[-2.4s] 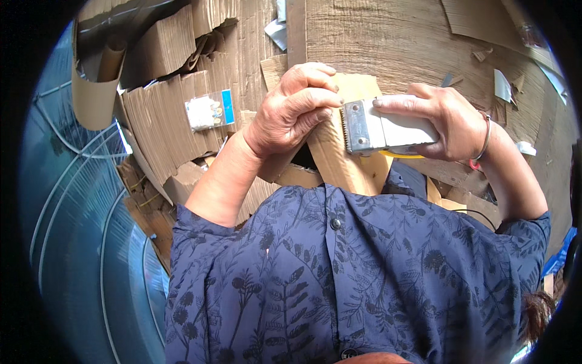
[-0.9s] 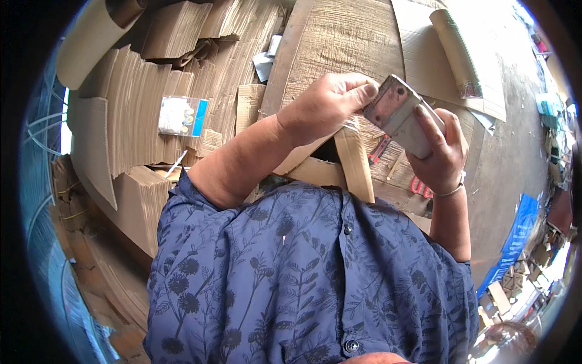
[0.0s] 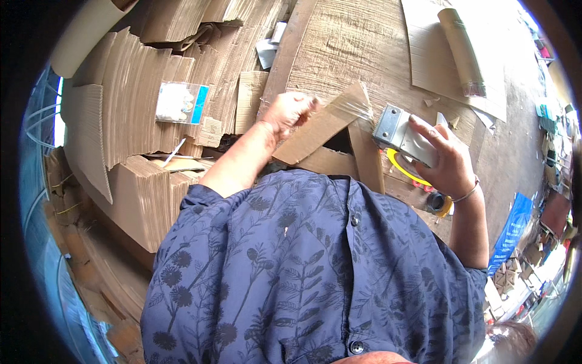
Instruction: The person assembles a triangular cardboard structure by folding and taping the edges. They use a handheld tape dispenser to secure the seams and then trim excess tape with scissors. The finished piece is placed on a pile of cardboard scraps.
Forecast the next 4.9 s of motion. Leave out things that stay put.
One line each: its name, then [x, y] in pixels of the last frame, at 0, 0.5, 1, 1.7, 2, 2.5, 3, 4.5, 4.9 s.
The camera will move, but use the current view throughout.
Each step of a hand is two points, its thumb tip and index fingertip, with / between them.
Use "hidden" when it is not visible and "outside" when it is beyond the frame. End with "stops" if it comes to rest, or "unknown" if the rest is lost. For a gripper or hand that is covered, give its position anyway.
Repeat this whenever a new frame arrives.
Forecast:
triangular cardboard structure: [334, 138] [339, 137] [380, 134] [379, 141] [370, 151] [354, 151] [318, 116] [329, 96] [345, 86]
tape dispenser with yellow tape roll: [411, 147] [404, 139] [398, 138] [394, 146] [396, 146] [397, 130] [439, 146] [360, 160] [364, 153]
left hand: [316, 99]/[313, 107] [340, 86]/[346, 92] [364, 115]/[361, 104] [358, 120]/[355, 113] [368, 117]/[361, 110] [365, 117]/[369, 111] [306, 60]/[302, 55] [297, 89]/[301, 92] [306, 71]/[303, 65]
right hand: [416, 161]/[412, 121] [411, 156]/[401, 116] [403, 154]/[391, 120] [393, 142]/[367, 134] [398, 143]/[371, 129] [407, 130]/[405, 104] [430, 153]/[459, 133] [368, 181]/[369, 143] [372, 173]/[376, 137]

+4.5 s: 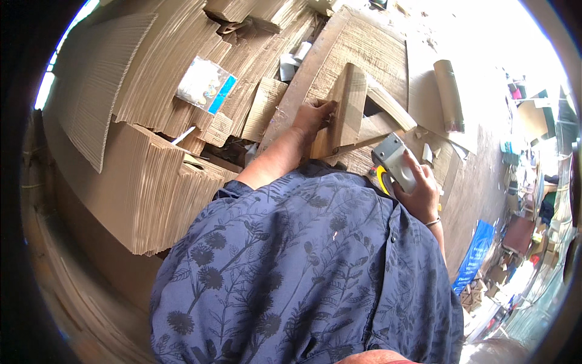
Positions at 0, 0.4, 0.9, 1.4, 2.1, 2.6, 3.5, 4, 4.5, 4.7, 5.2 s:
triangular cardboard structure: [359, 114] [365, 109] [375, 109] [386, 106] [375, 116] [373, 114] [359, 114] [376, 104] [386, 108] [388, 107] [381, 113]
tape dispenser with yellow tape roll: [394, 166] [396, 161] [418, 147] [395, 132] [413, 174] [389, 177] [389, 167] [402, 152] [402, 133] [389, 138] [386, 185]
left hand: [334, 102]/[332, 107] [337, 89]/[327, 84] [376, 118]/[389, 92] [391, 94]/[401, 101] [370, 150]/[380, 137] [364, 141]/[366, 147] [339, 122]/[314, 103] [381, 114]/[381, 80] [397, 106]/[401, 103] [395, 103]/[398, 102] [377, 133]/[388, 120]
right hand: [395, 184]/[405, 151] [398, 179]/[409, 148] [414, 165]/[429, 134] [390, 145]/[407, 125] [410, 186]/[431, 166] [391, 196]/[402, 172] [393, 185]/[402, 153] [400, 165]/[415, 135] [394, 148]/[415, 127] [383, 150]/[401, 131] [386, 184]/[387, 169]

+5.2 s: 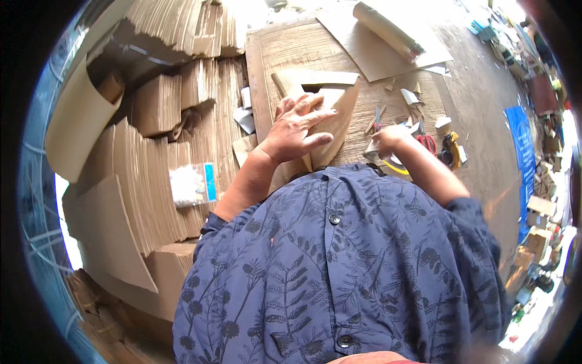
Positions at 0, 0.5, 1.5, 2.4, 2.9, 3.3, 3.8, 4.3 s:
triangular cardboard structure: [318, 114] [314, 131] [322, 144] [313, 150] [307, 154] [325, 144] [328, 139] [329, 140]
tape dispenser with yellow tape roll: [387, 157] [376, 114] [389, 134] [375, 128] [371, 128] [378, 124] [371, 145] [398, 139]
left hand: [328, 132]/[331, 113] [301, 106]/[287, 97] [288, 98]/[298, 102] [316, 111]/[323, 123] [295, 111]/[300, 134] [331, 113]/[307, 117] [334, 109]/[311, 115] [336, 105]/[319, 108]
right hand: [384, 157]/[378, 142] [383, 116]/[392, 98] [402, 149]/[392, 118] [383, 139]/[367, 108] [379, 142]/[363, 109] [393, 142]/[374, 109] [381, 153]/[365, 133] [397, 140]/[380, 134]

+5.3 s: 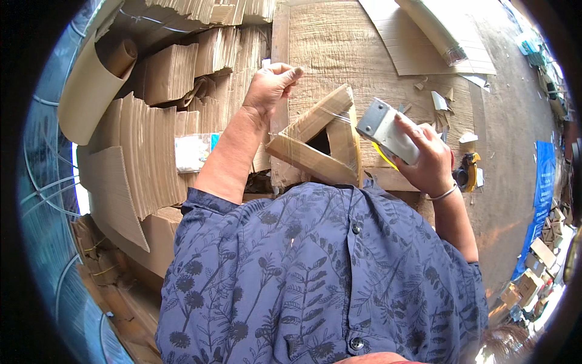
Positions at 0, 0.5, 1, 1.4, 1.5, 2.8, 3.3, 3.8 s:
triangular cardboard structure: [323, 138] [316, 147] [326, 146] [333, 144] [335, 144] [286, 191] [337, 121] [334, 124]
tape dispenser with yellow tape roll: [388, 135] [380, 133] [378, 134] [389, 148] [394, 143] [330, 149] [404, 76] [374, 146]
left hand: [300, 68]/[298, 77] [334, 112]/[336, 115] [336, 117]/[326, 111] [346, 111]/[329, 106] [348, 107]/[330, 103] [230, 196]/[220, 185] [299, 151]/[287, 130] [312, 147]/[319, 144]
right hand: [400, 156]/[396, 117] [385, 153]/[385, 115] [386, 150]/[378, 115] [395, 152]/[375, 132] [390, 142]/[368, 128] [341, 141]/[333, 142] [416, 80]/[405, 71] [381, 153]/[385, 117]

